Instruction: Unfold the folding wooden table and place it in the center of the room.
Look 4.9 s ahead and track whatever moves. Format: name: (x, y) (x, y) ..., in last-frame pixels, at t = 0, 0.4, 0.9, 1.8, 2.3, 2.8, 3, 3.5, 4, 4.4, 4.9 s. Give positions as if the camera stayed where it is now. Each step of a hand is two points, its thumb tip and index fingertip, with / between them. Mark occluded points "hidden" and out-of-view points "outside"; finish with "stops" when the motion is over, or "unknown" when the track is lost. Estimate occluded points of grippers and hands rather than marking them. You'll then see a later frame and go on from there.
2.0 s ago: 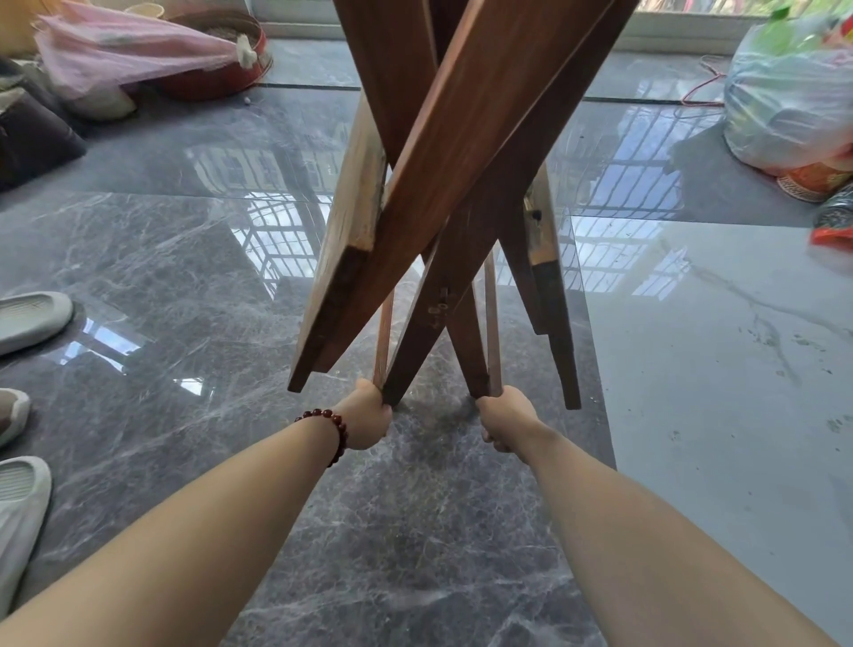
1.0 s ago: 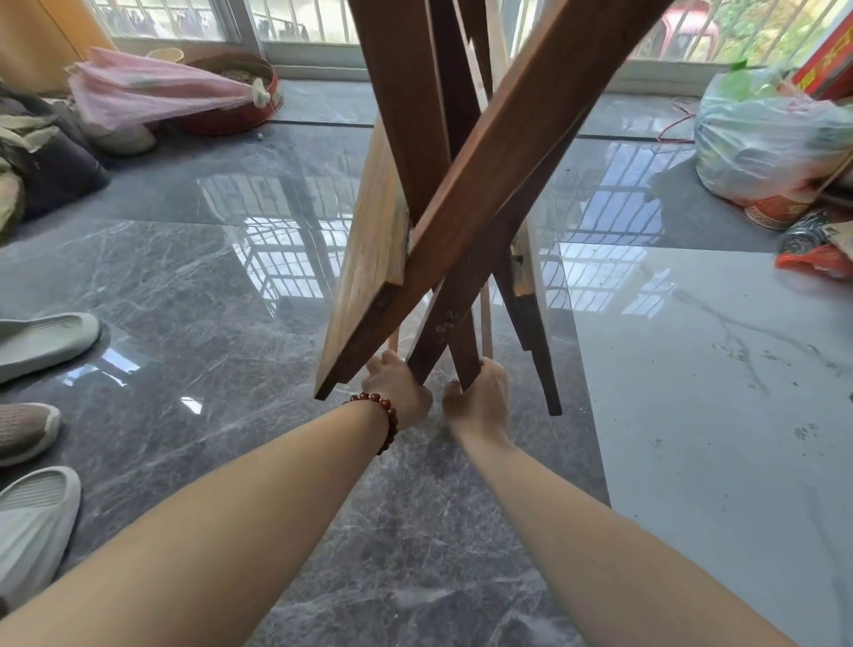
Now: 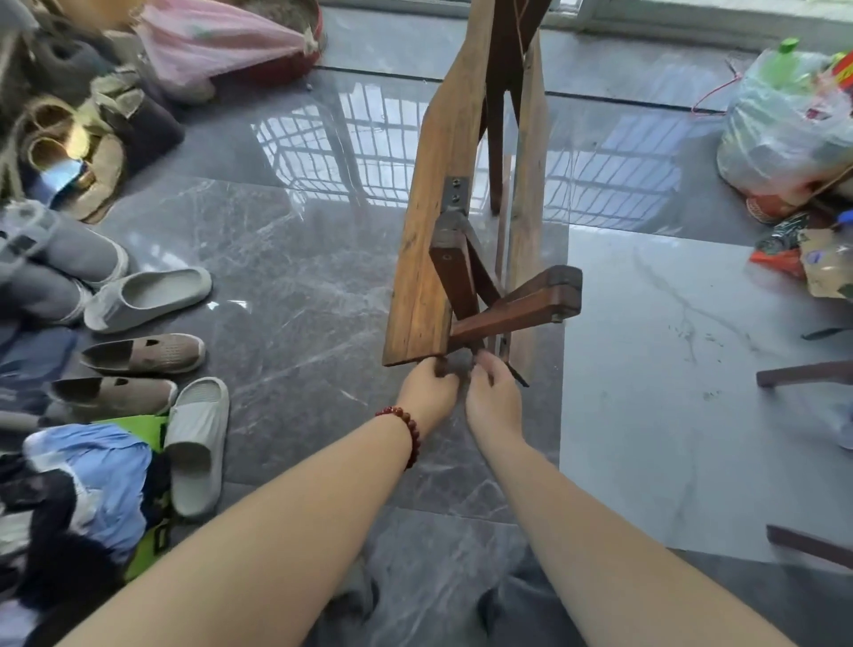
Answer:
folding wooden table: (467, 220) (467, 210) (471, 219) (479, 209) (505, 196) (513, 173) (518, 174) (536, 168) (593, 131) (611, 144) (612, 157)
left hand: (452, 378)/(452, 369) (439, 351)/(457, 362) (450, 305)/(464, 329) (448, 305)/(454, 316) (429, 308)/(441, 312) (469, 278)/(472, 279) (479, 299)/(475, 295) (474, 294)/(478, 290) (485, 307)/(484, 314) (486, 332)/(487, 337) (487, 348)/(487, 354)
right hand: (482, 364)/(478, 347) (501, 356)/(477, 360) (503, 323)/(483, 332) (520, 333)/(507, 327) (561, 340)/(547, 332) (562, 320)/(546, 324) (562, 340)/(543, 342) (590, 335)/(573, 336) (622, 325)/(593, 320) (575, 330)/(588, 349) (559, 350)/(610, 390)

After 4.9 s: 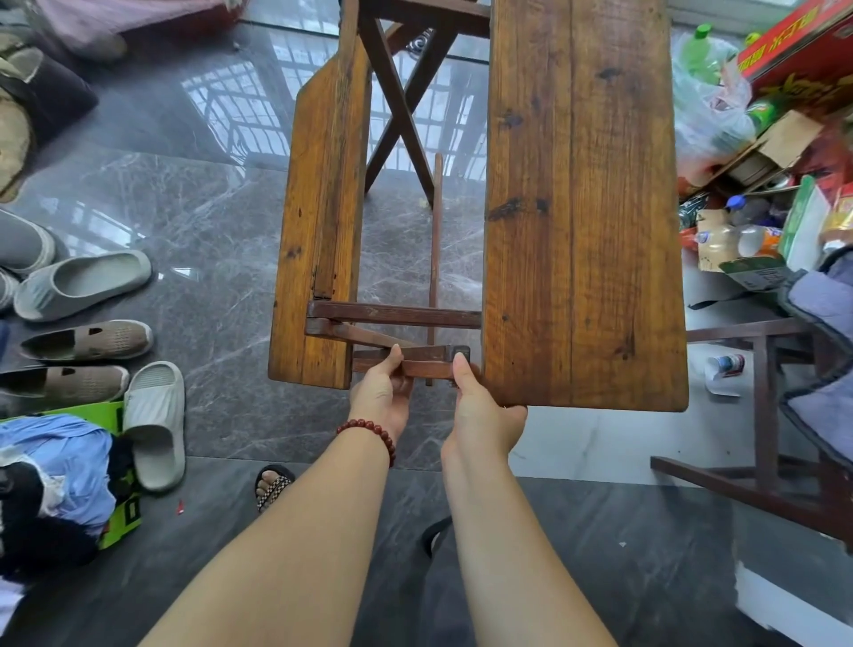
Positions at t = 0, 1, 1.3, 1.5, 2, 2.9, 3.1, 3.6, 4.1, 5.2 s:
folding wooden table: (490, 207) (492, 201) (484, 202) (487, 204) (484, 214) (482, 214) (480, 213) (475, 215) (438, 202) (389, 170)
left hand: (405, 350)/(405, 356) (402, 348)/(403, 356) (402, 349)/(406, 356) (406, 350)/(403, 358) (363, 343)/(385, 353) (321, 322)/(363, 336) (301, 328)/(344, 357) (307, 328)/(358, 345) (308, 321)/(333, 332) (297, 305)/(281, 340)
right hand: (452, 359)/(497, 383) (505, 358)/(482, 390) (451, 351)/(489, 380) (455, 348)/(491, 379) (457, 350)/(490, 378) (457, 348)/(490, 376) (459, 349)/(490, 375) (458, 349)/(490, 377) (455, 352)/(484, 379) (469, 349)/(460, 383)

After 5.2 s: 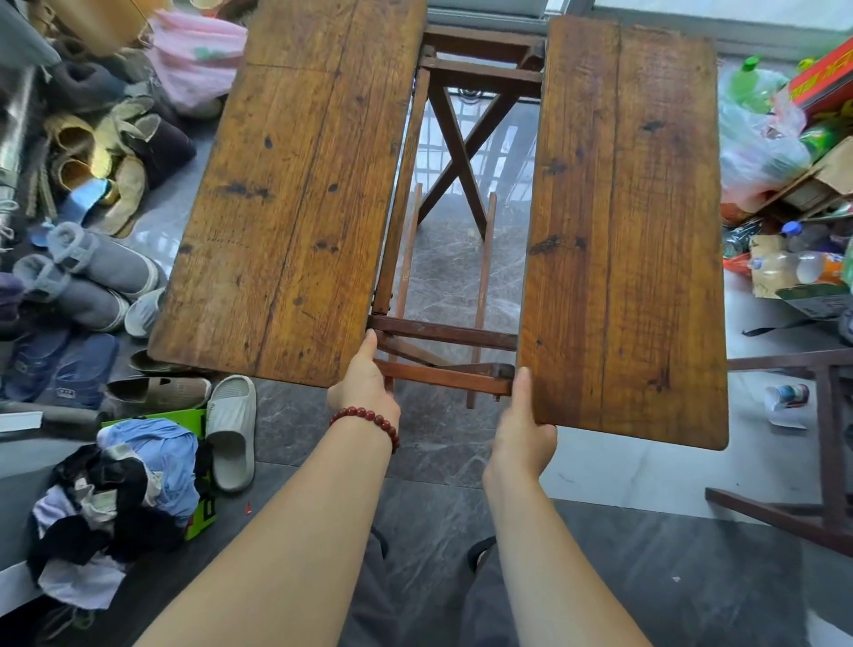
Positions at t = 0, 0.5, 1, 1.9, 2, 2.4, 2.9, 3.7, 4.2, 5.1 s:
folding wooden table: (460, 220) (463, 225) (472, 226) (473, 230) (472, 231) (475, 231) (470, 234) (448, 250) (467, 244) (572, 218)
left hand: (380, 331)/(363, 360) (387, 332)/(361, 370) (402, 345)/(387, 383) (359, 375)/(380, 399) (359, 381)/(379, 405) (369, 383)/(360, 404) (359, 393)/(372, 408) (381, 404)/(389, 416) (408, 398)/(392, 413) (492, 357)/(473, 371)
right hand: (528, 372)/(517, 402) (530, 379)/(513, 408) (524, 383)/(543, 408) (555, 404)/(524, 431) (552, 406)/(520, 431) (553, 409)/(536, 430) (577, 397)/(570, 412) (529, 401)/(526, 419) (559, 386)/(544, 404) (647, 364)/(623, 376)

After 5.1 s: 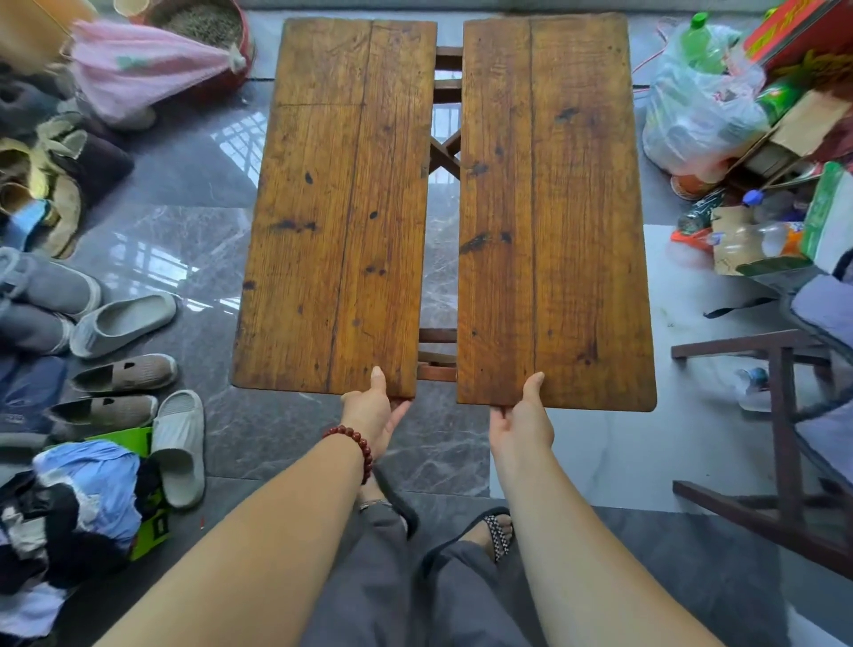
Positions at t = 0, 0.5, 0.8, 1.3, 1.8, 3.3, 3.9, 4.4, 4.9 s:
folding wooden table: (449, 211) (415, 128) (409, 114) (430, 158) (428, 180) (412, 197) (375, 165) (343, 167) (337, 181)
left hand: (377, 367)/(367, 382) (354, 302)/(345, 321) (359, 294)/(355, 314) (402, 339)/(398, 364) (398, 359)/(400, 381) (359, 321)/(363, 375) (336, 289)/(344, 307) (329, 311)/(336, 332) (318, 328)/(327, 357)
right hand: (535, 366)/(519, 379) (506, 310)/(492, 329) (498, 299)/(487, 324) (521, 331)/(508, 360) (512, 357)/(501, 381) (457, 345)/(469, 378) (424, 298)/(449, 338) (414, 316)/(444, 348) (400, 333)/(425, 359)

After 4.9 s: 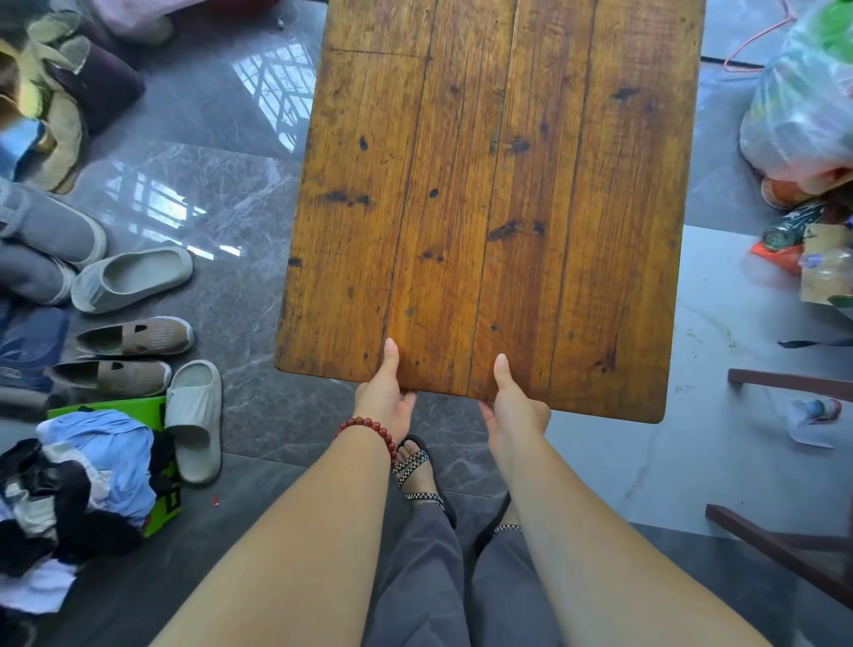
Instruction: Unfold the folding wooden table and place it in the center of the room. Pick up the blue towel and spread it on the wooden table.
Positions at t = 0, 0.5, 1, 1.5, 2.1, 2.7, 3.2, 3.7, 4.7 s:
left hand: (394, 340)/(391, 366) (405, 353)/(395, 383) (393, 352)/(391, 380) (461, 360)/(458, 361) (565, 345)/(570, 316) unknown
right hand: (494, 358)/(510, 385) (512, 379)/(520, 392) (499, 388)/(509, 401) (495, 385)/(500, 397) (646, 333)/(647, 322) unknown

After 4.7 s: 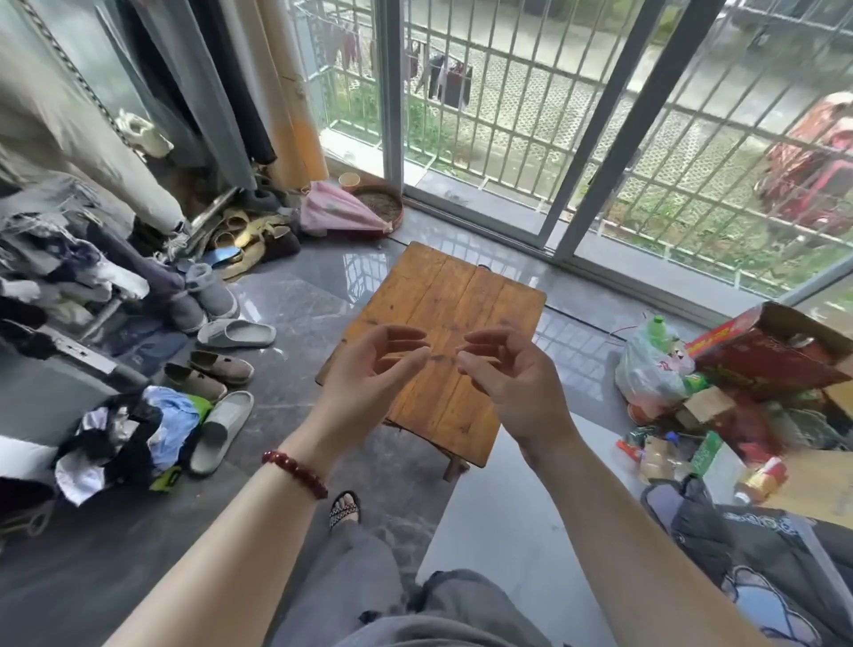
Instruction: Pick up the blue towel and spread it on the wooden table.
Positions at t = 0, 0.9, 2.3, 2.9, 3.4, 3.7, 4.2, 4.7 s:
left hand: (431, 350)/(429, 334) (132, 474)/(144, 452) outside outside unknown
right hand: (456, 350)/(463, 337) (192, 455)/(195, 444) outside outside unknown

